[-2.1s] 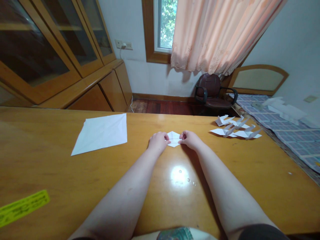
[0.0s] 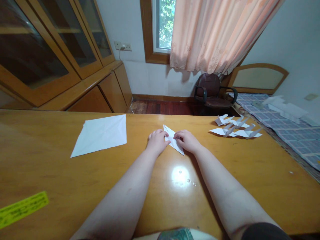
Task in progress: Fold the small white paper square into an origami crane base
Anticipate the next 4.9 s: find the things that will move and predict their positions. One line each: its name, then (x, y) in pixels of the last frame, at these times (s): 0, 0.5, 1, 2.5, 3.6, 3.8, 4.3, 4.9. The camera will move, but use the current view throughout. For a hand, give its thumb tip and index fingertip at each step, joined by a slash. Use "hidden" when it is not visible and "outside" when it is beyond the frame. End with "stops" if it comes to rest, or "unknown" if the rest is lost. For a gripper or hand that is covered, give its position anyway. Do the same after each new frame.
left hand: (169, 141)/(168, 137) (170, 141)/(169, 138) (168, 139)/(169, 137) (171, 143)/(171, 143) (169, 139)/(168, 141) stops

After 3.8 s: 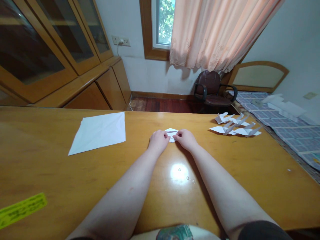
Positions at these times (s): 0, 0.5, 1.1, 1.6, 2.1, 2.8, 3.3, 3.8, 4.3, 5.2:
left hand: (168, 137)/(167, 139) (168, 137)/(167, 138) (169, 137)/(167, 137) (169, 138)/(169, 137) (169, 137)/(168, 137) (180, 147)/(179, 139) (179, 150)/(174, 139) (174, 144)/(165, 134) (169, 137)/(162, 128) (169, 138)/(170, 126)
right hand: (174, 136)/(176, 139) (174, 136)/(177, 138) (174, 136)/(177, 139) (174, 136)/(177, 138) (173, 137)/(179, 138) (178, 137)/(184, 136) (179, 137)/(184, 136) (178, 136)/(179, 130) (172, 139)/(170, 136) (175, 136)/(175, 126)

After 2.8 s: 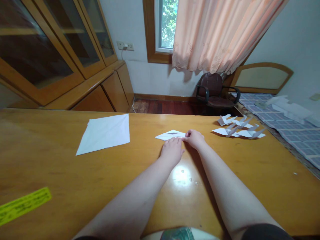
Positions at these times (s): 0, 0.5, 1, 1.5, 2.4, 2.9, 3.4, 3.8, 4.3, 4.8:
small folded white paper: (173, 135) (174, 136) (174, 135) (174, 137) (176, 139) (180, 136) stops
left hand: (183, 148)/(182, 140) (182, 152)/(177, 140) (177, 146)/(168, 136) (173, 138)/(165, 130) (173, 140)/(173, 128) (173, 133)/(174, 133) (174, 133)/(172, 128) (173, 133)/(169, 125) (173, 133)/(169, 127) (172, 135)/(172, 130)
right hand: (181, 138)/(187, 138) (182, 139)/(187, 137) (181, 138)/(182, 131) (175, 140)/(174, 138) (178, 138)/(178, 128) (180, 132)/(183, 124) (178, 133)/(177, 130) (175, 139)/(176, 136) (175, 139)/(176, 136) (179, 137)/(181, 132)

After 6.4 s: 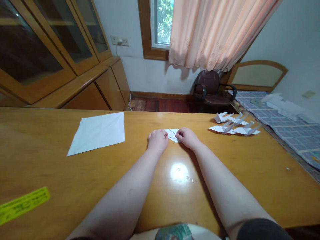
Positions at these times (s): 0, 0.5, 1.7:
left hand: (165, 136)/(167, 136) (168, 136)/(167, 136) (174, 145)/(173, 141)

